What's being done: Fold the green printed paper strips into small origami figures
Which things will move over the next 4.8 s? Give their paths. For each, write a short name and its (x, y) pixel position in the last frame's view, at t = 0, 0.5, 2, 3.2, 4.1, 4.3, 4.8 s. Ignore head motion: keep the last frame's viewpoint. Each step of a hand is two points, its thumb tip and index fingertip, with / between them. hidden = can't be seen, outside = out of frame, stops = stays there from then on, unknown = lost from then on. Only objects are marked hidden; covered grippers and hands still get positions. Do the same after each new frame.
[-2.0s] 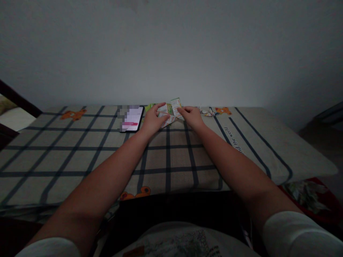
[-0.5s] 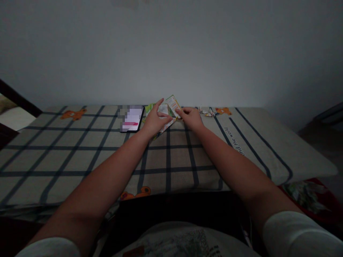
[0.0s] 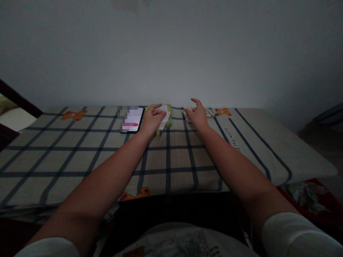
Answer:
green and white printed paper sheet: (165, 118) (164, 118) (164, 117) (171, 113) (173, 109) (171, 109) (169, 110)
small folded paper figure: (188, 113) (186, 112) (179, 114) (182, 120) stops
left hand: (166, 114)/(162, 105) (166, 113)/(164, 106) (166, 112)/(164, 106) (167, 113)/(167, 111) (163, 110)/(162, 107) (162, 110)/(161, 106) (162, 108)/(165, 110)
right hand: (186, 109)/(190, 101) (184, 116)/(186, 114) (178, 117)/(182, 113) (175, 110)/(174, 108) (181, 103)/(180, 110) (179, 105)/(181, 110) (178, 111)/(181, 97)

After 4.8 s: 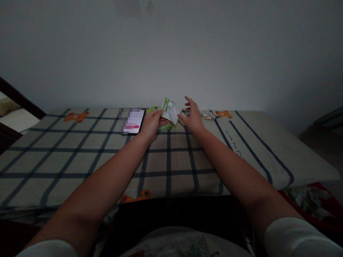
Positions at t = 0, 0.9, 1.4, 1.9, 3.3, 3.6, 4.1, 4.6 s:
left hand: (163, 111)/(166, 112) (172, 112)/(168, 108) (175, 117)/(174, 113) (171, 114)/(170, 113) (170, 112)/(169, 114) (170, 111)/(169, 114) (169, 113)/(167, 115) (169, 113)/(166, 116)
right hand: (179, 114)/(182, 99) (171, 120)/(166, 118) (173, 113)/(176, 120) (174, 112)/(176, 114) (176, 109)/(177, 116) (180, 107)/(179, 114) (178, 108)/(178, 115) (176, 110)/(177, 113)

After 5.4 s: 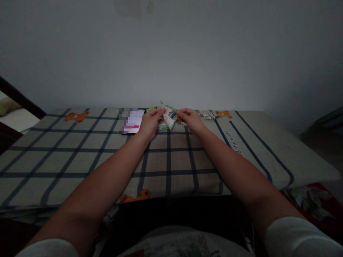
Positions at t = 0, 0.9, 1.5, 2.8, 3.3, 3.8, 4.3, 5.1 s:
green and white printed paper sheet: (169, 116) (168, 117) (167, 119) (172, 109) (173, 108) (174, 107) (178, 106) (172, 111)
left hand: (167, 110)/(165, 111) (162, 107)/(160, 108) (156, 107)/(155, 111) (170, 112)/(169, 116) (172, 115)/(170, 118) (172, 117)/(170, 118) (174, 121)/(172, 120) (175, 121)/(171, 108)
right hand: (175, 112)/(176, 114) (174, 113)/(176, 115) (173, 114)/(175, 116) (178, 109)/(179, 110) (180, 108)/(181, 110) (181, 106)/(182, 109) (184, 106)/(184, 108) (176, 112)/(177, 114)

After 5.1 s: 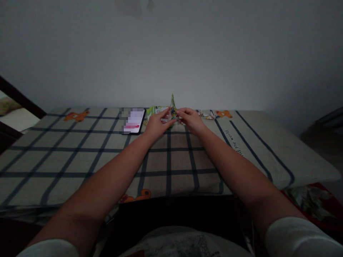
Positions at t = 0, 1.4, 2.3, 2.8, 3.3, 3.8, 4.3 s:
green and white printed paper sheet: (173, 111) (168, 108) (173, 111) (174, 114) (172, 116) (173, 121) (173, 120)
left hand: (175, 121)/(171, 108) (162, 112)/(166, 110) (169, 112)/(169, 113) (172, 114)/(171, 115) (172, 115)/(172, 115) (175, 116)/(173, 117) (174, 116)/(173, 117)
right hand: (177, 111)/(178, 114) (176, 113)/(179, 114) (178, 108)/(186, 113) (180, 108)/(186, 101) (177, 110)/(179, 103) (175, 113)/(178, 116) (176, 112)/(178, 116)

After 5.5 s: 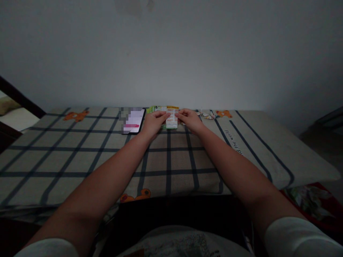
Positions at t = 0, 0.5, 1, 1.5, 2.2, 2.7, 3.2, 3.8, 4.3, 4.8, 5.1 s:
green and white printed paper sheet: (172, 118) (171, 114) (172, 113) (170, 111) (168, 108) (173, 114) (172, 115) (172, 111) (173, 113) (172, 118) (172, 121)
right hand: (173, 114)/(177, 117) (173, 113)/(175, 115) (174, 113)/(176, 115) (173, 115)/(174, 116) (174, 119)/(174, 117) (174, 114)/(177, 115) (176, 112)/(176, 111) (174, 112)/(177, 114) (174, 112)/(175, 109) (173, 116)/(174, 117) (172, 117)/(173, 118)

